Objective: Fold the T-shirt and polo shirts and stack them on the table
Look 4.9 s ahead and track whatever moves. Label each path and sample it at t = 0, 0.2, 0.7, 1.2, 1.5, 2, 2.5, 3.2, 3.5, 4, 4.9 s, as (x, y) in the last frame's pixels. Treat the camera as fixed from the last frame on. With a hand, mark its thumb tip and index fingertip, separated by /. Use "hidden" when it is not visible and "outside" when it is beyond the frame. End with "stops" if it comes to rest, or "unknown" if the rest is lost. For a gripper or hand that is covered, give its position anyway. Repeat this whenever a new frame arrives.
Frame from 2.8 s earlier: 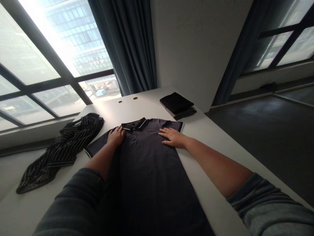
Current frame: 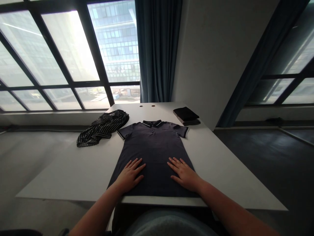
right hand: (170, 177)/(166, 163) (170, 177)/(167, 163) (172, 178)/(168, 164) (164, 172)/(160, 157) (157, 152)/(157, 142) (162, 150)/(163, 141) (165, 149)/(167, 141) (165, 149)/(167, 141) (166, 150)/(168, 142) (168, 150)/(168, 142) (136, 135)/(137, 131)

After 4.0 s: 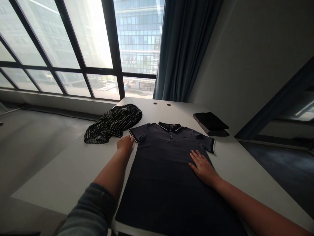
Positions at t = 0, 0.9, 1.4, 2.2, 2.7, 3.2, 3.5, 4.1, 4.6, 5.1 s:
left hand: (133, 137)/(130, 140) (136, 136)/(131, 126) (137, 135)/(132, 125) (143, 137)/(136, 126) (141, 139)/(143, 135) (144, 142)/(148, 140) (148, 142)/(149, 140) (147, 145)/(148, 140) (150, 141)/(147, 140) (140, 142)/(146, 136)
right hand: (189, 164)/(188, 153) (150, 138)/(151, 132) (151, 137)/(150, 133) (147, 127)/(144, 127) (154, 130)/(150, 131) (158, 135)/(154, 136) (160, 132)/(155, 132) (153, 130)/(152, 127) (151, 128)/(150, 125) (154, 132)/(157, 127)

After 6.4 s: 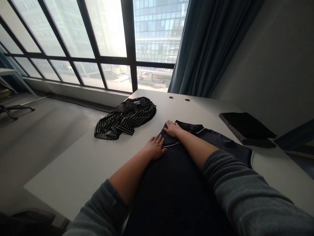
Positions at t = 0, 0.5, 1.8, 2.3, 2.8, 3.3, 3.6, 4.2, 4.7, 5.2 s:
left hand: (168, 149)/(164, 139) (170, 154)/(164, 141) (173, 152)/(174, 143) (189, 152)/(186, 145) (254, 173)/(249, 166) (256, 166)/(257, 165) (256, 164)/(250, 163) (237, 174)/(232, 172) (206, 151)/(208, 148) (203, 145)/(201, 145)
right hand: (163, 128)/(166, 121) (164, 127)/(166, 121) (240, 158)/(243, 152) (244, 151)/(245, 150) (245, 149)/(244, 149) (249, 147)/(246, 145) (249, 140)/(248, 140) (224, 137)/(222, 136) (226, 148)/(225, 148) (230, 166)/(225, 158)

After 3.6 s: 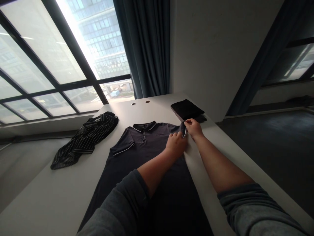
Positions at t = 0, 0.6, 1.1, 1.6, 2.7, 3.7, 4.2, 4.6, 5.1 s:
left hand: (184, 141)/(184, 141) (173, 154)/(172, 154) (155, 143)/(158, 140) (153, 140)/(154, 139) unknown
right hand: (184, 123)/(185, 123) (163, 128)/(163, 127) (170, 135)/(170, 135) (172, 149)/(168, 144) (180, 142)/(177, 142) (173, 148)/(169, 139) (181, 155)/(178, 142) (182, 157)/(175, 147) (182, 162)/(177, 151)

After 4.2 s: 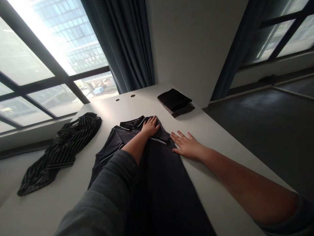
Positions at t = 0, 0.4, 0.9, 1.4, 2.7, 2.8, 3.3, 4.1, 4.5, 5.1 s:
left hand: (160, 125)/(157, 118) (160, 124)/(157, 118) (160, 124)/(157, 117) (126, 128)/(126, 125) (100, 167)/(103, 157) (100, 167)/(104, 157) (100, 165)/(104, 158) stops
right hand: (172, 149)/(168, 136) (174, 151)/(166, 142) (174, 157)/(168, 146) (169, 151)/(164, 140) (160, 143)/(157, 140) (154, 140)/(152, 138) (146, 138)/(147, 135) (147, 142)/(146, 140) (149, 146)/(145, 137) (166, 154)/(162, 147)

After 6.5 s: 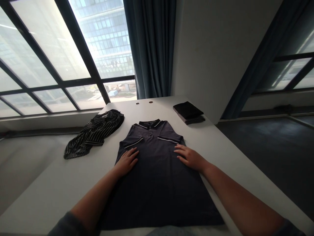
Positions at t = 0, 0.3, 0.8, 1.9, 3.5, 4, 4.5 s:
left hand: (137, 159)/(140, 151) (120, 182)/(124, 169) (109, 197)/(110, 183) (107, 198)/(106, 200) (132, 213)/(134, 208) (147, 198)/(144, 199) (150, 166)/(144, 155)
right hand: (178, 158)/(173, 153) (177, 173)/(170, 164) (180, 180)/(174, 168) (145, 153)/(145, 152) (143, 134)/(142, 135) (149, 139)/(147, 140) (134, 135)/(133, 130)

